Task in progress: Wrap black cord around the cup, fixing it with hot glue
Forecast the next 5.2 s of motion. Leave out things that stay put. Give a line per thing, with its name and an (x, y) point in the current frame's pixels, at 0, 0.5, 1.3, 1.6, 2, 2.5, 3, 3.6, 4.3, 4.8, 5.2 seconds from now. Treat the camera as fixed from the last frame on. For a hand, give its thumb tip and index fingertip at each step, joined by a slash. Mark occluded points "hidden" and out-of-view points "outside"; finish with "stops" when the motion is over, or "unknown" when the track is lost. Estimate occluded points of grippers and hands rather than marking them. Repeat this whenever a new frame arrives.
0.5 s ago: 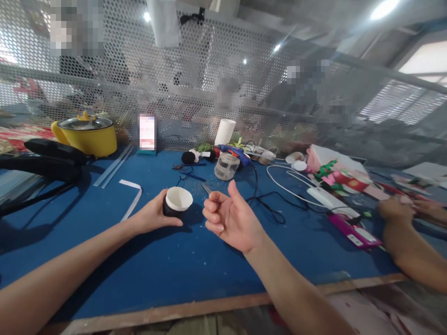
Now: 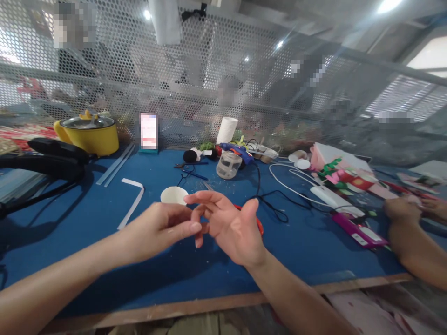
paper cup wrapped in black cord: (174, 198) (174, 198) (174, 198) (174, 198) (174, 198) (174, 198) (174, 198) (174, 198) (196, 200) (198, 201) (204, 199)
left hand: (201, 223)/(197, 229) (214, 240)/(199, 245) (210, 231)/(203, 240) (210, 226)/(205, 233) (210, 233)/(200, 242) (212, 236)/(199, 231) (208, 227)/(196, 244) (206, 255)/(191, 269) (205, 256)/(190, 260) (176, 190)/(177, 199) (190, 212)/(188, 206)
right hand: (254, 196)/(198, 198) (258, 225)/(197, 219) (237, 225)/(194, 208) (251, 202)/(204, 206) (237, 193)/(197, 215) (222, 197)/(197, 221) (229, 195)/(207, 205) (194, 211)/(186, 197) (205, 187)/(206, 191) (215, 199)/(218, 205) (213, 205)/(212, 211)

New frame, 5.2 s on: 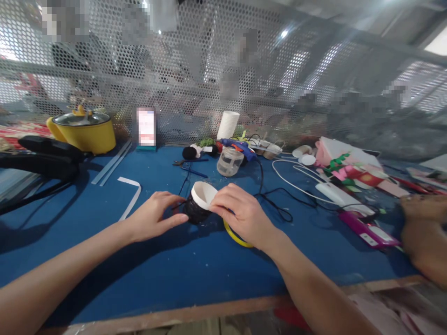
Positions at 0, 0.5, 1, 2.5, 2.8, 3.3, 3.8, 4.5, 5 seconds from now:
paper cup wrapped in black cord: (200, 203) (199, 182) (181, 213) (178, 204) (186, 205) stops
blue hot glue gun: (238, 146) (238, 146) (238, 146) (238, 146) (238, 146) (238, 146) (238, 146) (239, 142) (247, 130)
left hand: (187, 213)/(186, 206) (202, 245)/(216, 228) (171, 196)/(192, 203) (189, 217)/(176, 192) (185, 213)/(184, 209) (184, 213)/(181, 210) (184, 213)/(182, 211) stops
right hand: (211, 206)/(210, 212) (220, 189)/(218, 194) (207, 207)/(207, 211) (187, 216)/(187, 194) (195, 216)/(195, 197) (196, 231)/(201, 233) (247, 141)/(253, 143) (237, 150)/(240, 156) (239, 147)/(241, 146)

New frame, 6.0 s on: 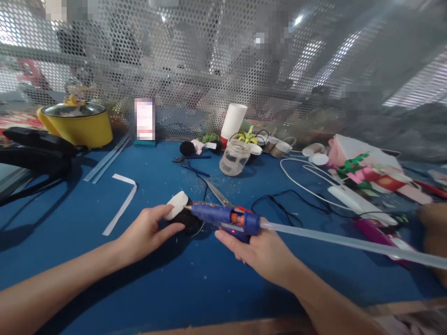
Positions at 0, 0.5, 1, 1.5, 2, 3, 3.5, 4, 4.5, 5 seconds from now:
left hand: (182, 224)/(176, 227) (182, 224)/(175, 227) (181, 225)/(183, 203) (181, 228)/(184, 201) (182, 232)/(183, 201) stops
right hand: (217, 231)/(216, 228) (217, 234)/(218, 230) (214, 236)/(217, 231) (215, 236)/(217, 232) (215, 235)/(222, 239) (216, 235)/(222, 241) (216, 234)/(225, 240) (216, 235)/(219, 234) (218, 227)/(223, 241) (219, 228)/(222, 243)

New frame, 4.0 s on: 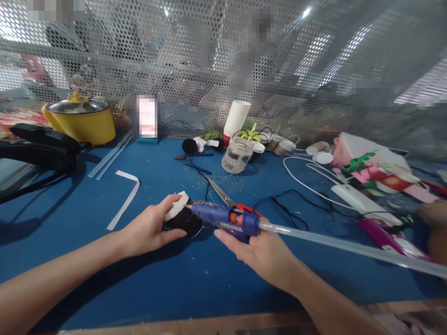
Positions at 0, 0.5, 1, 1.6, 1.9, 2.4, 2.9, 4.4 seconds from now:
blue hot glue gun: (230, 221) (231, 213) (232, 213) (229, 224) (221, 233) (232, 215) (231, 211) (250, 142)
right hand: (217, 230)/(220, 230) (220, 223)/(224, 237) (221, 224)/(224, 239) (216, 237)/(220, 244) (212, 242)/(218, 245) (220, 227)/(225, 240) (220, 223)/(230, 241) (257, 138)/(261, 152)

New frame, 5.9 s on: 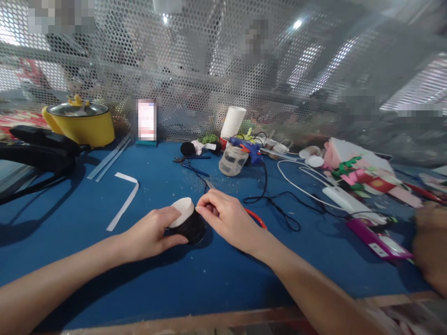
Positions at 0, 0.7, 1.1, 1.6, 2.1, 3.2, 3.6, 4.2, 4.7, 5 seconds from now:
paper cup wrapped in black cord: (187, 221) (192, 234) (192, 239) (189, 240) (191, 233) (191, 230) (189, 223) (183, 209) stops
blue hot glue gun: (245, 147) (245, 147) (245, 147) (245, 147) (245, 147) (245, 147) (245, 147) (245, 147) (252, 139) (245, 162)
left hand: (188, 237)/(187, 229) (189, 252)/(192, 247) (188, 257)/(193, 251) (191, 241)/(188, 235) (191, 237)/(190, 236) (188, 230)/(188, 234) (185, 220)/(182, 229) (178, 214)/(178, 216) (177, 216)/(177, 219) (178, 210)/(176, 218)
right hand: (201, 207)/(201, 213) (204, 208)/(189, 202) (202, 213)/(191, 214) (199, 217)/(185, 217) (200, 218)/(184, 215) (197, 220)/(183, 220) (201, 223)/(192, 213) (254, 145)/(258, 153) (245, 148)/(246, 149) (234, 181)/(229, 183)

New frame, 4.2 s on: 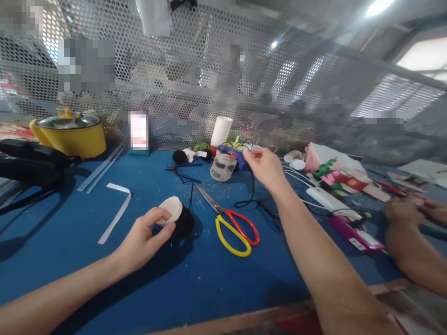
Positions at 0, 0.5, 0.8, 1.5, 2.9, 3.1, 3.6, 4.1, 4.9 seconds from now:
blue hot glue gun: (232, 154) (238, 149) (229, 170) (214, 212) (215, 208) (212, 215) (216, 203) stops
right hand: (241, 154)/(245, 160) (234, 156)/(235, 157) (224, 188)/(219, 189) (212, 223)/(210, 222) (212, 222)/(211, 221) (210, 227)/(206, 225) (214, 215)/(229, 232) (213, 217)/(230, 233) (213, 217)/(232, 234)

